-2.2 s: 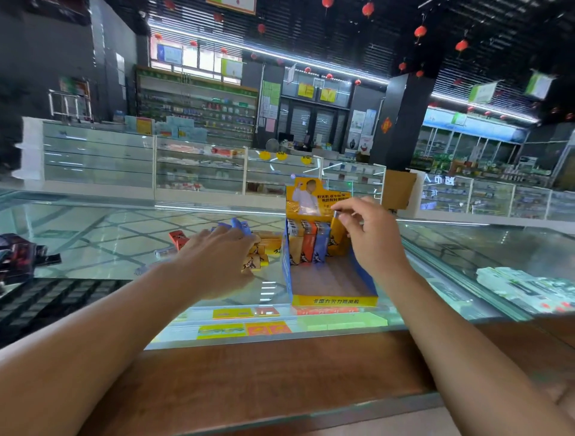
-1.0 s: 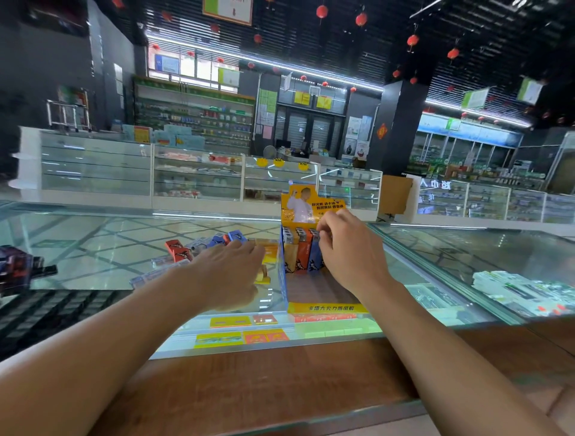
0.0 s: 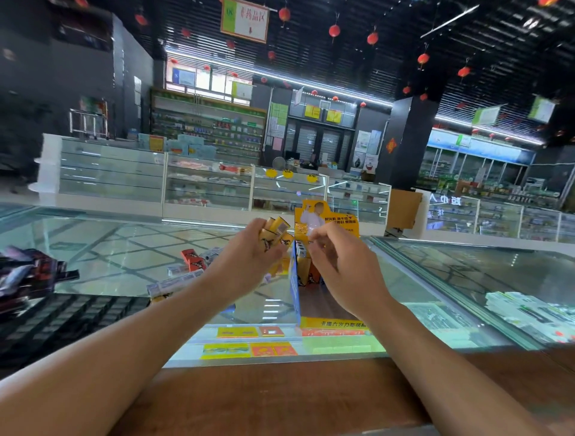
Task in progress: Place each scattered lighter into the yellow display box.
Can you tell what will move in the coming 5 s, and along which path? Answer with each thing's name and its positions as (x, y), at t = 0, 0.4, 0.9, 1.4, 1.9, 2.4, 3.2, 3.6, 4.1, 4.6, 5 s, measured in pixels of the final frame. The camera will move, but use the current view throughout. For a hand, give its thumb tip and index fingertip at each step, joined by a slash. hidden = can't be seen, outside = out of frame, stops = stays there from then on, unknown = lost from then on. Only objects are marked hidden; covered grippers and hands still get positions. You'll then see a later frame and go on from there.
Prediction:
yellow lighter: hidden (279, 267) (306, 251) (294, 256) (337, 242) (344, 252) (342, 266) (340, 273) stops
tan lighter: hidden hidden hidden hidden hidden (274, 247) (271, 244) (292, 256) (304, 240) (311, 259) (302, 267)
yellow lighter: (278, 229) (276, 234) (270, 237) (264, 223) (265, 228) (264, 238) (261, 237) (271, 240) (262, 230) (264, 234) (272, 248)
tan lighter: (267, 236) (261, 242) (256, 243) (250, 233) (254, 237) (253, 244) (249, 244) (256, 244) (246, 236) (250, 240) (252, 245)
left hand: (285, 245)/(279, 240) (289, 256)/(280, 248) (282, 260)/(275, 252) (273, 243)/(267, 235) (275, 242)/(266, 238) (271, 252)/(276, 253) (268, 265)/(272, 253) (281, 257)/(284, 259) (271, 238)/(269, 248) (274, 239)/(272, 245) (272, 264)/(273, 261)
right hand: (312, 244)/(311, 240) (306, 247)/(300, 242) (329, 239)/(322, 231) (303, 265)/(288, 232) (340, 241)/(341, 221) (344, 251)/(348, 231) (348, 256)/(349, 249) (333, 243)/(330, 227) (314, 248)/(313, 242) (312, 254)/(322, 242) (306, 266)/(310, 257)

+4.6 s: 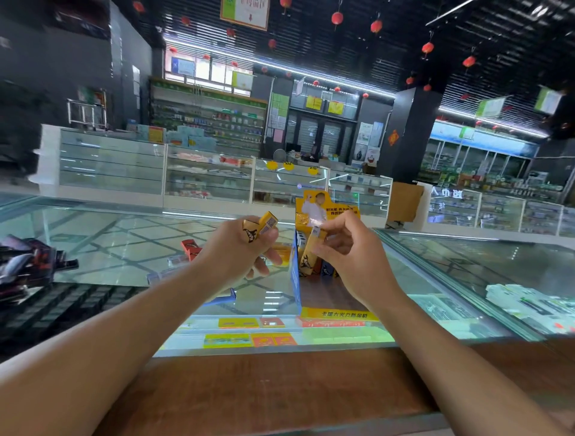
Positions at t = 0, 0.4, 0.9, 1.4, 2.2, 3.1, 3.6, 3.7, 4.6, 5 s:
tan lighter: (312, 250) (303, 257) (304, 262) (304, 262) (304, 262) (304, 262) (304, 262) (304, 262) hidden hidden
yellow lighter: (265, 225) (273, 239) (283, 243) (297, 239) (354, 229) (345, 258) (344, 259) (345, 261) (347, 266) (347, 266)
tan lighter: (251, 230) (253, 236) (261, 239) (255, 232) (260, 245) (254, 264) (264, 270) (264, 269) (312, 249) (305, 260)
left hand: (275, 230)/(272, 235) (273, 255)/(274, 252) (284, 255)/(278, 252) (281, 240)/(282, 238) (268, 232)/(269, 238) (282, 236)/(286, 239) (284, 238)/(286, 241) (283, 238)/(285, 241) (285, 262)/(285, 260) (281, 274)/(282, 255)
right hand: (313, 245)/(323, 232) (306, 257)/(311, 248) (302, 245)/(303, 234) (311, 236)/(308, 236) (353, 226)/(357, 206) (350, 255)/(349, 240) (350, 249)/(352, 241) (350, 253)/(351, 248) (327, 234)/(316, 225) (312, 247)/(303, 238)

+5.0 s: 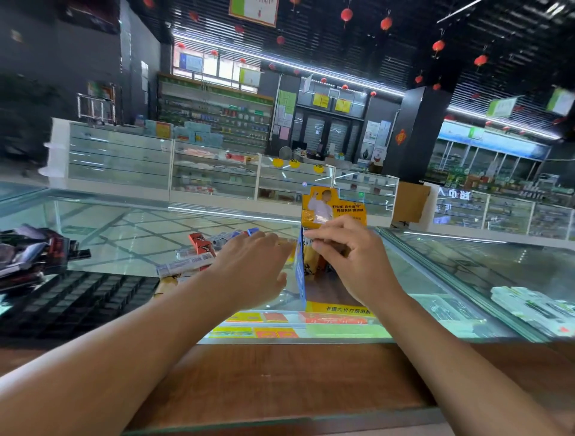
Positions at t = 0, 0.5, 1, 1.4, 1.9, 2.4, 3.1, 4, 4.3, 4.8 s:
blue lighter: hidden hidden hidden hidden (213, 290) hidden hidden hidden hidden (299, 211)
left hand: (287, 268)/(288, 249) (279, 261)/(262, 241) (267, 272)/(258, 249) (263, 280)/(259, 256) (205, 243)/(193, 234) (218, 294)/(185, 273) (223, 293)/(215, 275) (227, 294)/(223, 274) (240, 283)/(237, 273) (291, 233)/(279, 231)
right hand: (317, 243)/(309, 233) (318, 244)/(318, 239) (320, 244)/(322, 242) (309, 257)/(314, 248) (258, 229)/(261, 215) (257, 245)/(254, 239) (258, 249)/(253, 245) (261, 244)/(257, 241) (297, 230)/(292, 229) (307, 206)/(301, 193)

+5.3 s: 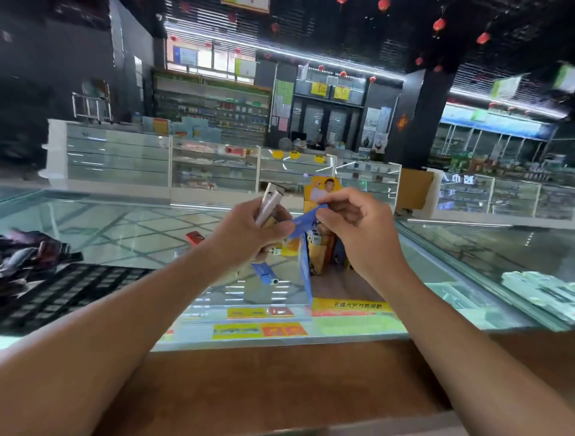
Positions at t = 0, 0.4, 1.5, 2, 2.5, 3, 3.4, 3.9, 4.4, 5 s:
blue lighter: (305, 221) (335, 198) (343, 238) (342, 250) stops
tan lighter: hidden hidden (277, 237) (286, 237) (301, 243) (299, 240) (339, 224) (320, 244) (320, 254) (319, 260)
white lighter: hidden hidden (266, 219) (272, 220) (288, 220) (276, 209) (269, 210) (275, 225) (278, 214) (299, 206)
white lighter: (269, 205) (266, 205) (256, 217) (262, 217) (274, 218) (262, 208) (256, 205) (261, 211) (260, 212) (264, 206)
left hand: (290, 227)/(283, 226) (289, 222)/(283, 222) (277, 234)/(278, 239) (288, 237)/(285, 243) (298, 237)/(289, 243) (294, 223)/(282, 236) (273, 215)/(281, 220) (276, 212)/(284, 232) (272, 221)/(278, 226) (283, 218)/(279, 213)
right hand: (321, 212)/(321, 204) (344, 209)/(335, 182) (339, 238)/(348, 214) (343, 227)/(342, 227) (322, 223)/(312, 216) (308, 244)/(311, 229) (338, 230)/(348, 194) (322, 252)/(328, 222) (320, 261)/(331, 237) (335, 242)/(339, 208)

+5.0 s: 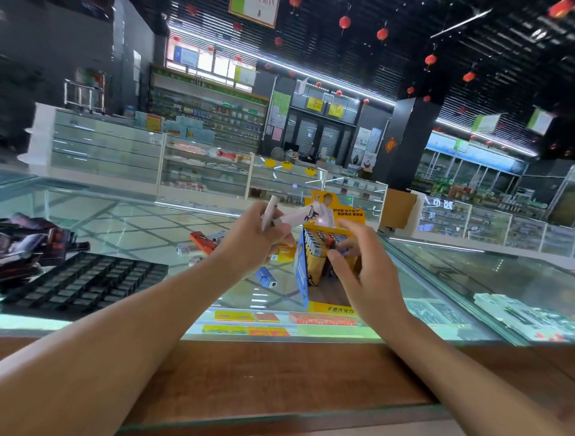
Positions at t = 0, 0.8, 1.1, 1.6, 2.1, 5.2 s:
white lighter: (301, 216) (385, 239) (377, 237) (364, 249) hidden hidden
white lighter: (269, 213) (278, 224) (281, 232) (281, 224) (319, 232) (366, 249)
left hand: (285, 225)/(282, 221) (288, 220)/(287, 240) (289, 231)/(287, 249) (286, 225)/(284, 234) (313, 238)/(314, 229) (265, 238)/(228, 259)
right hand: (332, 251)/(338, 221) (385, 235)/(396, 222) (381, 234)/(388, 220) (361, 247)/(357, 233) (342, 244)/(342, 216) (363, 245)/(364, 237)

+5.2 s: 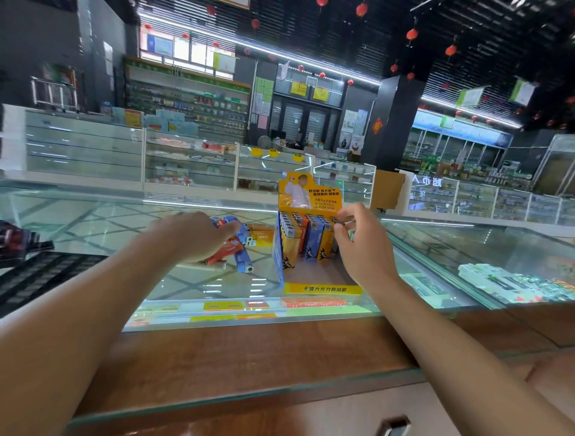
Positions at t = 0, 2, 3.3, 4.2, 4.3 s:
white lighter: hidden (254, 245) (347, 221) hidden hidden
orange lighter: hidden (239, 234) (260, 219) (283, 218) (294, 224)
blue lighter: hidden (241, 225) hidden (267, 205) (275, 210)
left hand: (238, 223)/(201, 247) (240, 254)/(240, 248) (274, 222)/(270, 231) (275, 224)/(273, 221) (281, 227)/(280, 225)
right hand: (339, 223)/(339, 215) (331, 221)/(332, 217) (354, 203)/(351, 196) (326, 217)/(320, 205) (308, 227)/(308, 200)

